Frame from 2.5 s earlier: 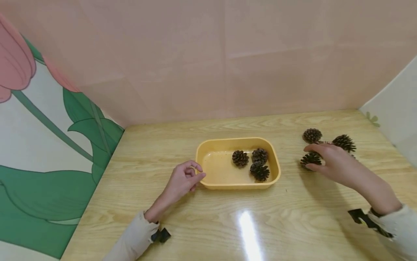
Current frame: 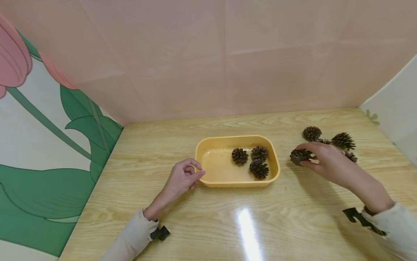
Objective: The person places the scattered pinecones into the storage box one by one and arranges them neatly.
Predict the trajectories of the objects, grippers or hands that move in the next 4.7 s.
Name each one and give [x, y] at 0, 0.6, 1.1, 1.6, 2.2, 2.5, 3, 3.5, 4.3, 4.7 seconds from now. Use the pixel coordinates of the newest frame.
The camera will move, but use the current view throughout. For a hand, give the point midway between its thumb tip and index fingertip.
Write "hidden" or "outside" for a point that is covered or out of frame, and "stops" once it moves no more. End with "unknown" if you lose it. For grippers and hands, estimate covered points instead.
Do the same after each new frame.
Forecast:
brown pinecone: [300, 156] [295, 151] [289, 151] [281, 153] [265, 158] [257, 160] [245, 166] [241, 170] stops
right hand: [306, 156] [302, 151] [297, 151] [289, 154] [272, 158] [264, 160] [252, 166] [249, 170] stops

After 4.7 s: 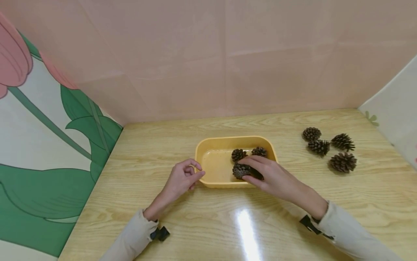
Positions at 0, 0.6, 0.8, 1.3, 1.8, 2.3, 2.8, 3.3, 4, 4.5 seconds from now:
right hand: [248, 171] [250, 173] [252, 171] [259, 162] [280, 156] [309, 147] [333, 146] [345, 150] [343, 156] [340, 156]

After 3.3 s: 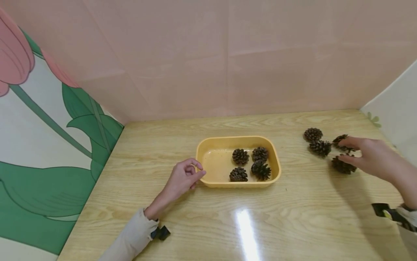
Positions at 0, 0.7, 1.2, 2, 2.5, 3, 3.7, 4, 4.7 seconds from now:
large brown pinecone: [344, 164] [344, 162] [341, 161] [321, 153] [307, 150] [292, 151] [267, 154] [259, 157] [235, 164]
right hand: [346, 151] [345, 157] [341, 157] [325, 150] [312, 148] [299, 150] [276, 155] [266, 159] [243, 166]

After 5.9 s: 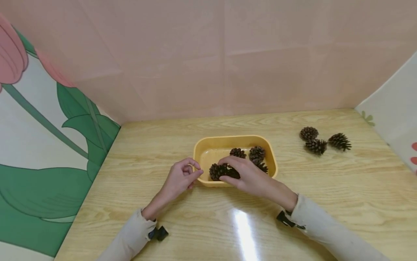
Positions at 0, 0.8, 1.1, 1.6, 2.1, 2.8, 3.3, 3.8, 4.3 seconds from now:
large brown pinecone: [219, 172] [210, 173] stops
right hand: [226, 171] [233, 166] [240, 158] [261, 141] [287, 137] [321, 130] [324, 138] [321, 141] [316, 139]

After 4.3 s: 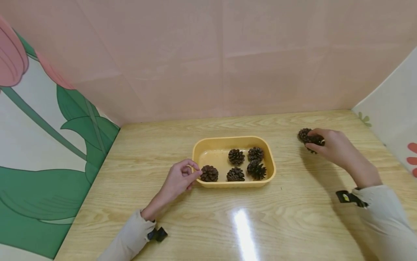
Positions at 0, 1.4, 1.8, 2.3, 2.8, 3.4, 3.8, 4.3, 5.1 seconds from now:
dark brown pinecone: [313, 141] [286, 139] [274, 143] [258, 147] [238, 154] [224, 160] [224, 163] [223, 166] [222, 167]
right hand: [314, 139] [287, 138] [277, 144] [261, 148] [241, 154] [228, 162] [227, 164] [229, 164] [243, 149]

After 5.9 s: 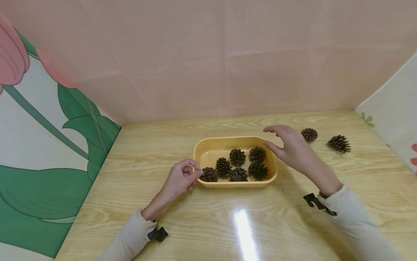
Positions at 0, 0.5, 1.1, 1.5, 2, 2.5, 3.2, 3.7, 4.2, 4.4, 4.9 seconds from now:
spiky brown pinecone: [339, 144] [339, 144] [339, 144] [339, 144] [339, 144] [339, 140] [338, 139] [336, 133] [330, 129] [326, 129] [314, 129]
right hand: [271, 137] [296, 127] [315, 124] [329, 123] [343, 126] [343, 137] [340, 138] [338, 131] [331, 127] [326, 126] [315, 125]

